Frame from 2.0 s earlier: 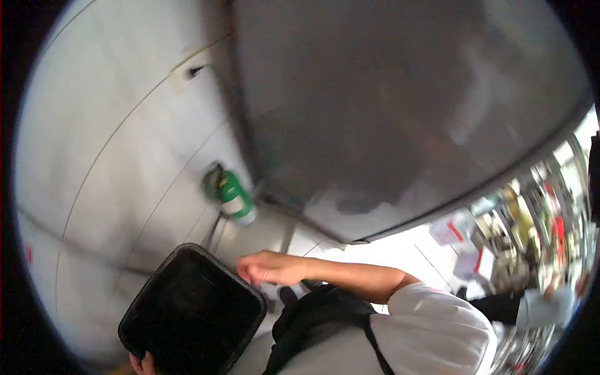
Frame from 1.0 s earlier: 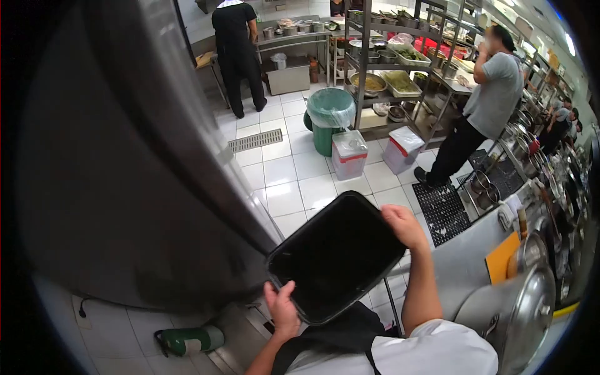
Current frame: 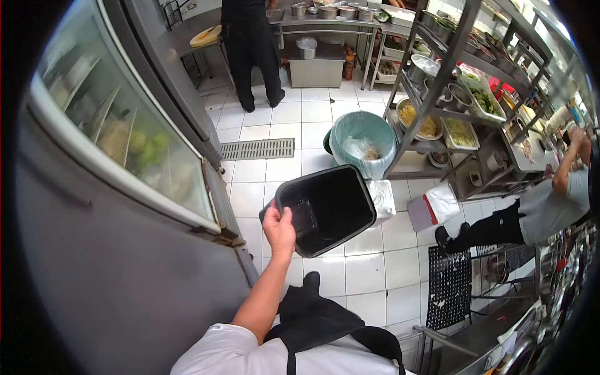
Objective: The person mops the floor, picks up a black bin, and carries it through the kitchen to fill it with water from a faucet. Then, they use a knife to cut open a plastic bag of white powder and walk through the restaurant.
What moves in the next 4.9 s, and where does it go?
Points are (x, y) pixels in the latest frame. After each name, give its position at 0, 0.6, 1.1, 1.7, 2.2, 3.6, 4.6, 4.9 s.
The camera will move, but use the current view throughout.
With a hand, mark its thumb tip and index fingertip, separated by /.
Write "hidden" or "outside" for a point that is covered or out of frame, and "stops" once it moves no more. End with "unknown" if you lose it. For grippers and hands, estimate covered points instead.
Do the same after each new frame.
black plastic bin: (324, 211) (272, 117) (272, 80) (321, 38) (344, 32) (439, 37) (462, 42) (458, 39)
left hand: (287, 210)/(282, 220) (239, 115)/(238, 123) (250, 77)/(249, 81) (302, 32)/(299, 33) (332, 27)/(328, 27) (431, 33)/(428, 31) (452, 37)/(451, 37) (450, 33)/(450, 33)
right hand: (379, 338)/(381, 344) (379, 242)/(378, 251) (374, 143)/(374, 149) (328, 132)/(326, 138) (348, 81)/(345, 88) (421, 85)/(419, 87) (474, 84)/(473, 86) (477, 94)/(478, 94)

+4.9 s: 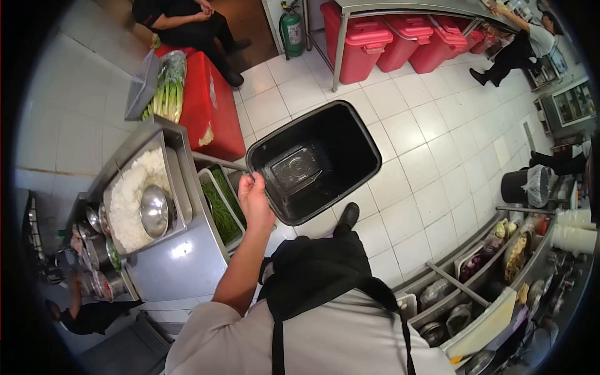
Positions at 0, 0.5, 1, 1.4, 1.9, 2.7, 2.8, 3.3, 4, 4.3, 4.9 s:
black plastic bin: (313, 162) (268, 47) outside outside outside outside outside outside outside outside outside
left hand: (256, 174)/(255, 186) (231, 105)/(233, 115) (202, 20)/(204, 24) outside outside outside outside outside outside outside outside
right hand: (375, 306)/(374, 309) (430, 101)/(429, 102) (375, 168)/(375, 170) (313, 18)/(314, 24) (307, 48)/(306, 53) outside outside outside outside outside outside

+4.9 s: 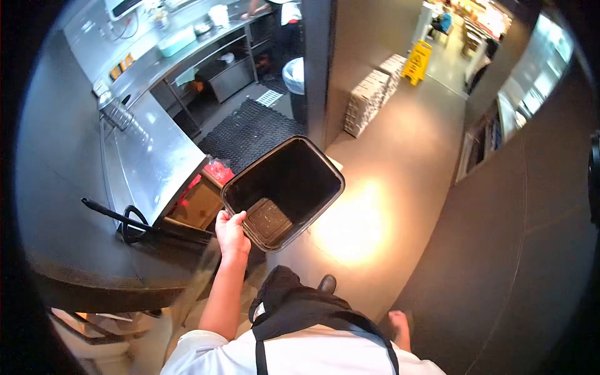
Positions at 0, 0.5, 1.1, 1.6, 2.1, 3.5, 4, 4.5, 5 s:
black plastic bin: (283, 193) (266, 131) (237, 81) (229, 61) (248, 86) (247, 81) stops
plastic bag of white powder: hidden hidden hidden hidden hidden (228, 58) (234, 45) (240, 46) (237, 39)
left hand: (245, 212)/(232, 216) (243, 146)/(234, 147) (222, 92)/(215, 92) (220, 68)/(218, 68) (237, 91)/(237, 91) (223, 56)/(223, 57) (226, 44)/(226, 44) (227, 38)/(228, 39) (229, 31)/(230, 32)
right hand: (389, 314)/(392, 312) (374, 200)/(374, 202) (327, 149)/(328, 152) (293, 86)/(293, 89) (283, 88)/(281, 88) (264, 69)/(265, 70) (254, 61)/(251, 69) (246, 49)/(243, 54) (245, 42)/(239, 46)

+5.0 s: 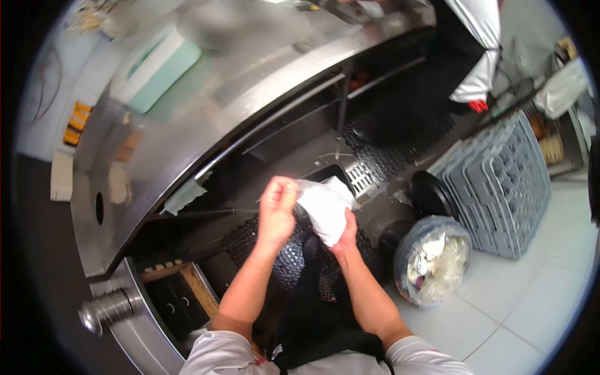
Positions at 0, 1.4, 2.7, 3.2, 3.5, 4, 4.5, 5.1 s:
plastic bag of white powder: (325, 207) (84, 240) (105, 180) (109, 179) (108, 187) (106, 186) (103, 182) (99, 182)
long knife with yellow handle: (82, 109) (82, 109) (82, 109) (82, 109) (82, 109) (82, 95) (94, 96) (103, 146)
left hand: (293, 183)/(297, 188) (63, 234)/(66, 236) (100, 170)/(100, 159) (101, 174)/(103, 168) (101, 191)/(103, 183) (98, 192)/(101, 186) (96, 188)/(96, 178) (90, 178)/(91, 177)
right hand: (348, 208)/(326, 197) (76, 203)/(79, 199) (99, 162)/(102, 159) (86, 144)/(88, 142) (83, 120)/(85, 119) (77, 88)/(76, 88) (89, 110)/(96, 104) (95, 128)/(101, 140)

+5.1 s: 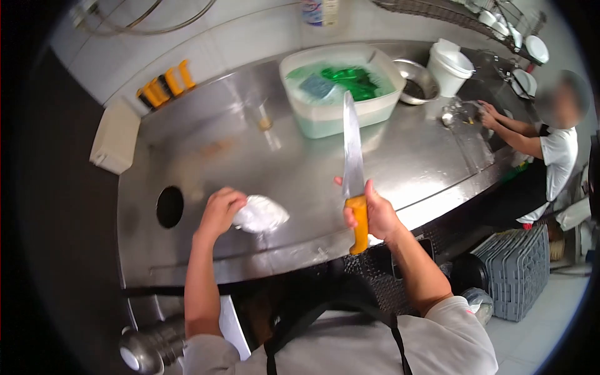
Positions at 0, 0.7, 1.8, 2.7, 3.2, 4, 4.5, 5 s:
long knife with yellow handle: (355, 202) (259, 246) (241, 244) (306, 218) (321, 199) (328, 203) stops
small scrap of clear plastic: hidden hidden hidden (187, 185) (250, 212) (399, 275) (436, 278) (435, 295)
left hand: (243, 202)/(242, 201) (246, 203)/(244, 201) (242, 198)/(241, 197) (180, 178)/(182, 181) (253, 210)/(255, 210) (401, 278)/(400, 270) (425, 264)/(420, 259) (396, 260)/(392, 259)
right hand: (371, 181)/(335, 183) (258, 231)/(252, 235) (241, 228)/(234, 233) (298, 222)/(303, 212) (320, 200)/(319, 194) (401, 278)/(400, 276) (439, 279)/(438, 278) (440, 298)/(438, 297)

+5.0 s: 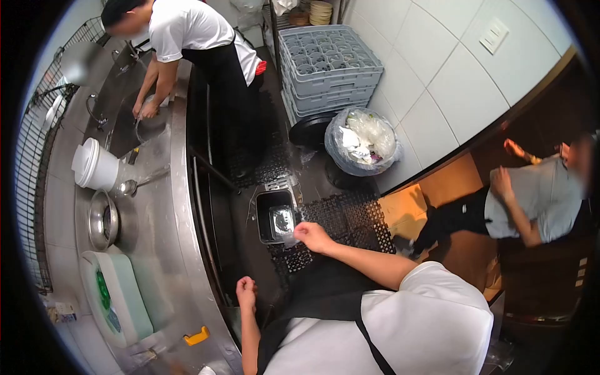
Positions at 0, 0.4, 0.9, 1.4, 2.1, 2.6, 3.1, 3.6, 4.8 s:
small scrap of clear plastic: (291, 239) (366, 254) (363, 250) (381, 160) hidden hidden hidden hidden hidden
left hand: (249, 277)/(250, 277) (269, 302)/(268, 305) (266, 286)/(264, 287) (268, 299)/(265, 300) (284, 293)/(277, 293) (368, 222)/(361, 224) (437, 194)/(429, 191) (439, 190)/(432, 191) (437, 234)/(430, 239)
right hand: (295, 234)/(295, 233) (370, 249)/(371, 250) (368, 242)/(366, 243) (377, 164)/(388, 158) (399, 269)/(404, 269) (437, 259)/(437, 260) (454, 277)/(451, 279) (478, 248)/(477, 247) (484, 207)/(485, 205)

